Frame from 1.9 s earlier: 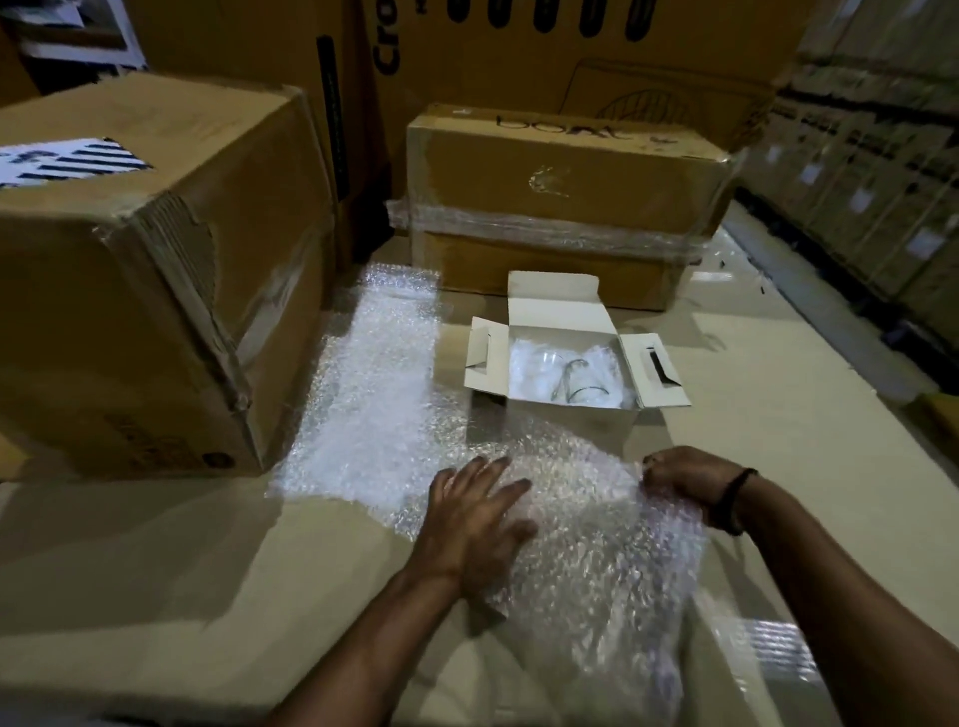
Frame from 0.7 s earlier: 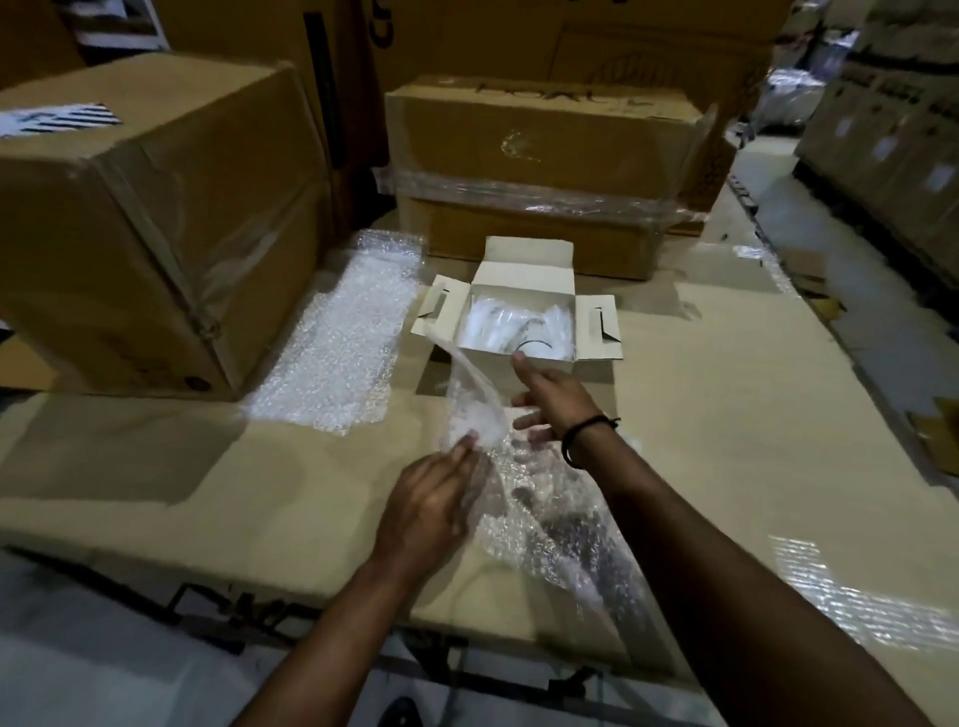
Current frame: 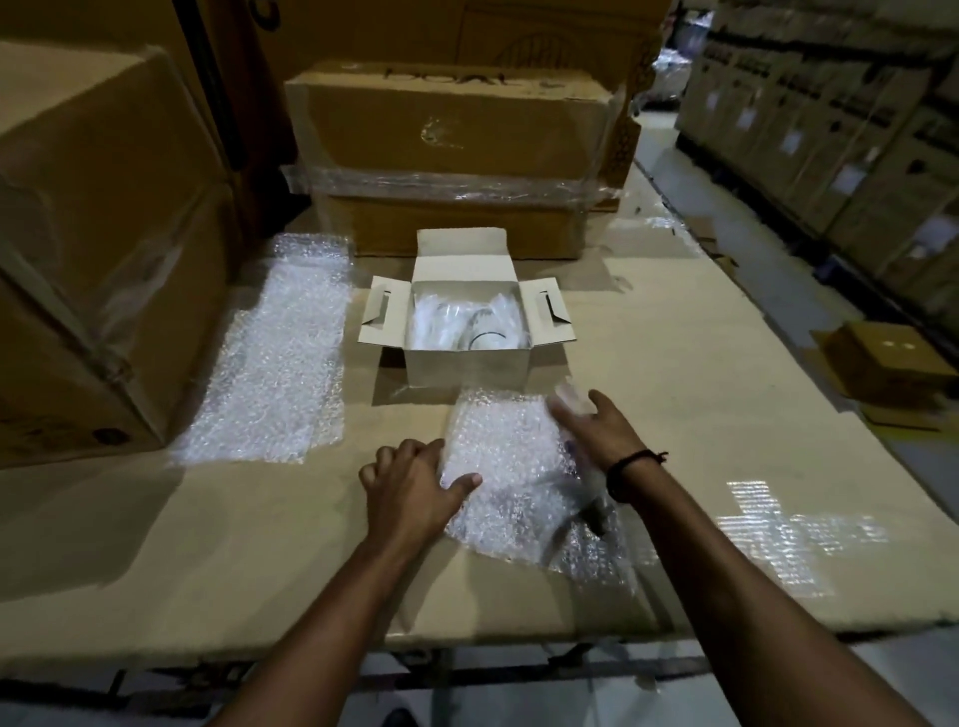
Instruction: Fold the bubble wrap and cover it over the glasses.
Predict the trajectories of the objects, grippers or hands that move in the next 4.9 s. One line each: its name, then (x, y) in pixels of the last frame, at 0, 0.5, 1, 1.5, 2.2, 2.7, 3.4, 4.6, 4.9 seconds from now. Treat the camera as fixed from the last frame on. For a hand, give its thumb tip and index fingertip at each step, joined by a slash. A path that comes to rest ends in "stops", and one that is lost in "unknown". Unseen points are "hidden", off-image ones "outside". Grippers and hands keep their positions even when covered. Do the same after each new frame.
clear bubble wrap sheet: (521, 480) (517, 477) (481, 453) (451, 434) (426, 439) (431, 444) (437, 442) (458, 316) (462, 314)
left hand: (477, 470)/(442, 439) (449, 442)/(440, 444) (421, 470)/(402, 427) (419, 421)/(410, 383) (348, 399)/(369, 382) (413, 461)/(421, 414) (398, 454)/(396, 441) (469, 334)/(466, 338) (459, 330)/(466, 321)
right hand: (540, 396)/(575, 397) (574, 430)/(586, 382) (489, 469)/(505, 433) (517, 384)/(497, 368) (487, 465)/(474, 422) (449, 445)/(467, 397) (478, 453)/(470, 412) (490, 296)/(469, 294) (489, 306)/(476, 305)

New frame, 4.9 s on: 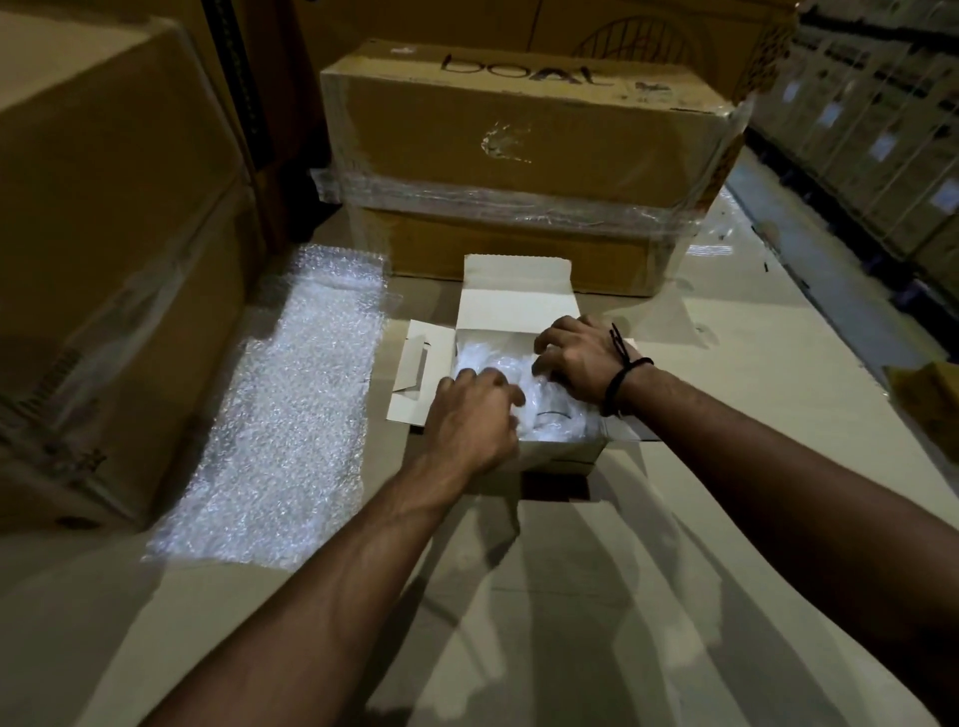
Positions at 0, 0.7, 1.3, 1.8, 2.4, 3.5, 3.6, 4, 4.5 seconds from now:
left hand: (514, 410)/(523, 396) (517, 414)/(522, 406) (531, 415)/(525, 407) (529, 418)/(520, 405) (529, 418)/(496, 449) (501, 410)/(477, 439) (498, 412)/(482, 439) (473, 408)/(473, 400) (479, 414)/(462, 396)
right hand: (550, 372)/(534, 367) (566, 378)/(530, 375) (559, 375)/(515, 379) (555, 377)/(520, 367) (549, 361)/(517, 364) (537, 359)/(514, 358) (551, 354)/(523, 355) (570, 377)/(533, 362) (578, 388)/(549, 369)

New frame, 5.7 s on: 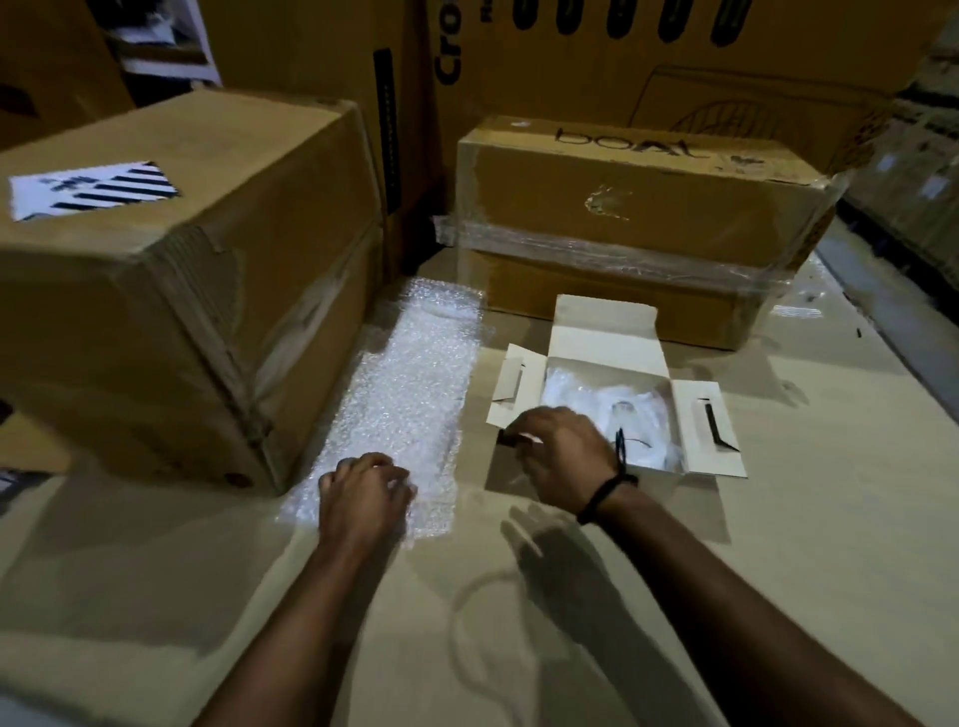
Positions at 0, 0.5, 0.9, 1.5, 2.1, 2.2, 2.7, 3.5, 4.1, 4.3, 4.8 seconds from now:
clear bubble wrap sheet: (408, 417) (414, 445) (514, 541) (582, 583) (589, 588) (605, 605) (702, 626) (723, 632) (612, 557) (593, 548) (606, 408)
left hand: (411, 483)/(406, 482) (446, 503)/(451, 500) (484, 538)/(491, 505) (552, 582)/(556, 537) (477, 572)/(466, 523) (505, 576)/(506, 523) (626, 632)/(619, 562) (630, 558)/(627, 556) (526, 478)/(526, 464) (514, 463)/(520, 458) (539, 402)/(533, 357)
right hand: (520, 445)/(505, 437) (431, 459)/(446, 459) (568, 521)/(554, 520) (641, 539)/(647, 508) (616, 558)/(628, 528) (628, 515)/(626, 524) (704, 552)/(713, 531) (789, 623)/(810, 628) (693, 547)/(713, 555) (666, 550)/(708, 546) (668, 425)/(679, 372)

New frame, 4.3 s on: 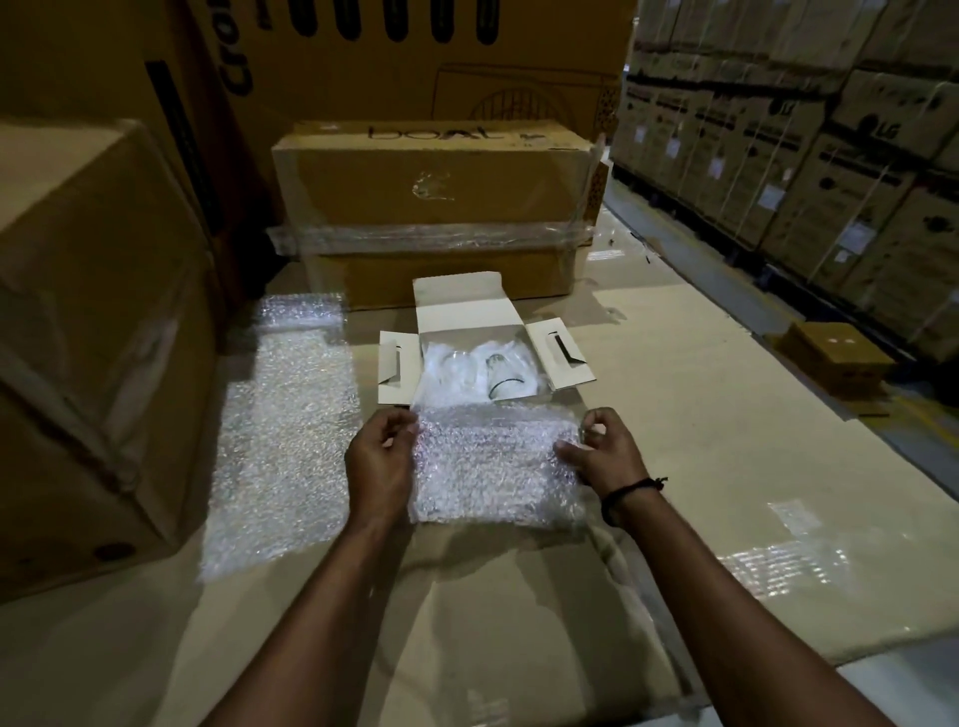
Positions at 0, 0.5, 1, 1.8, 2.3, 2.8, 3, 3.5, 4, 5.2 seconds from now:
clear bubble wrap sheet: (498, 465) (478, 357) (476, 362) (497, 393) (494, 401) stops
left hand: (413, 424)/(418, 417) (421, 369)/(405, 332) (426, 378)/(410, 338) (451, 379)/(457, 349) (442, 362)/(462, 339) (432, 367)/(457, 349) (438, 387)/(454, 383) (445, 417)/(433, 406) (477, 434)/(452, 391) (460, 435)/(466, 375)
right hand: (555, 453)/(582, 435) (530, 356)/(527, 312) (518, 372)/(513, 335) (532, 362)/(526, 345) (528, 352)/(504, 344) (541, 358)/(523, 355) (546, 377)/(535, 374) (550, 430)/(554, 395) (518, 430)/(504, 371) (527, 437)/(510, 370)

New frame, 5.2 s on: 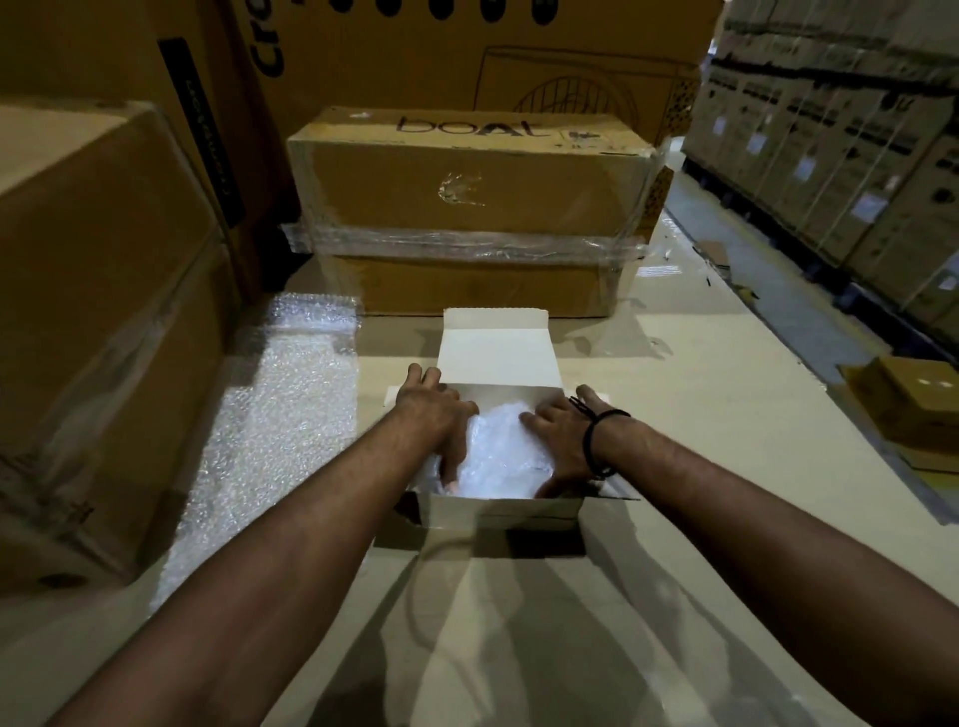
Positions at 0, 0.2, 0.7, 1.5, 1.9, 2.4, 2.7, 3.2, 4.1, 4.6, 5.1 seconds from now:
clear bubble wrap sheet: (499, 450) (497, 449) (499, 444) (496, 446) (499, 444) (492, 437) (478, 441) (497, 440) stops
clear bubble wrap sheet: (270, 454) (270, 454) (270, 454) (270, 454) (270, 454) (270, 454) (270, 454) (278, 468) (379, 560) (457, 613) (470, 618)
left hand: (454, 486)/(473, 411) (455, 480)/(474, 393) (444, 469)/(440, 441) (431, 456)/(461, 379) (435, 466)/(453, 391) (449, 462)/(466, 461) (382, 463)/(408, 440) (283, 558)/(282, 564) (315, 554)/(319, 556) (420, 640)/(430, 606) (388, 676)/(375, 633)
right hand: (531, 498)/(524, 410) (532, 490)/(526, 405) (551, 492)/(586, 466) (536, 489)/(521, 403) (548, 495)/(572, 456) (519, 482)/(488, 461) (505, 468)/(482, 438) (359, 541)/(384, 560) (497, 579)/(505, 552) (631, 579)/(595, 547) (575, 624)/(580, 553)

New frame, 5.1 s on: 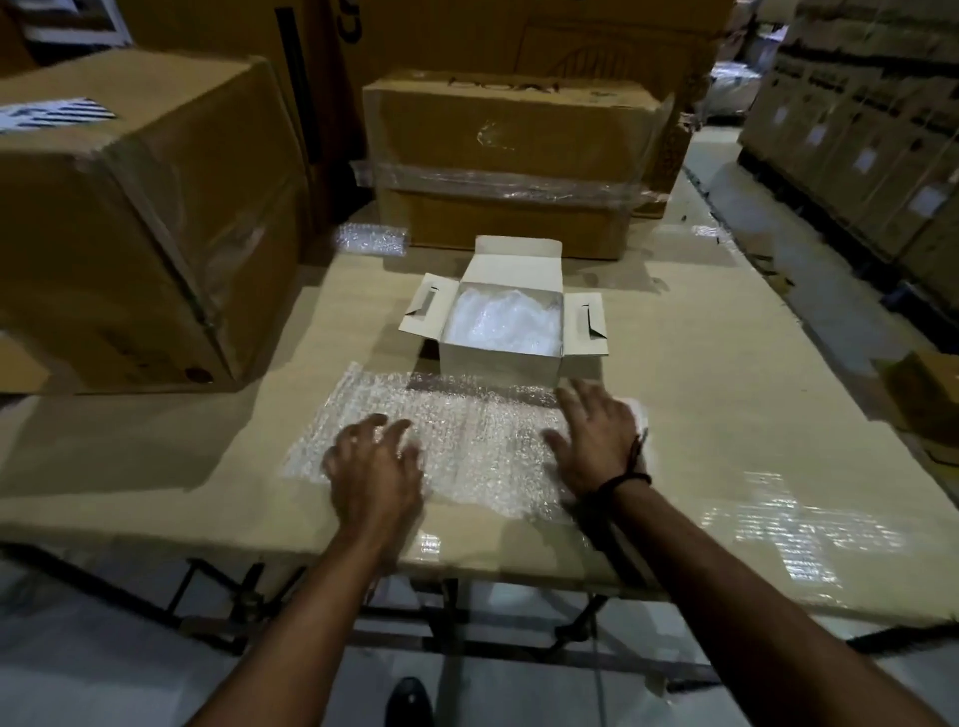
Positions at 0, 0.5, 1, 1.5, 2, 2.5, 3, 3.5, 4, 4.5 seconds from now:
clear bubble wrap sheet: (472, 445) (489, 446) (526, 443) (559, 456) (556, 460) (538, 419) (504, 362) (504, 327) (505, 343) (503, 352)
left hand: (411, 445)/(404, 421) (376, 464)/(369, 424) (501, 480)/(491, 420) (486, 430)/(477, 401) (487, 432)/(486, 403) (464, 384)/(468, 364) (435, 319)/(437, 321) (439, 257)/(439, 266) (471, 264)/(461, 264) (469, 284)/(477, 258)
right hand: (545, 432)/(555, 390) (514, 438)/(522, 417) (532, 406)/(545, 396) (638, 435)/(649, 392) (547, 463)/(565, 427) (536, 425)/(524, 392) (533, 335)/(527, 329) (556, 288)/(560, 276) (556, 288)/(559, 266) (558, 299)/(553, 299)

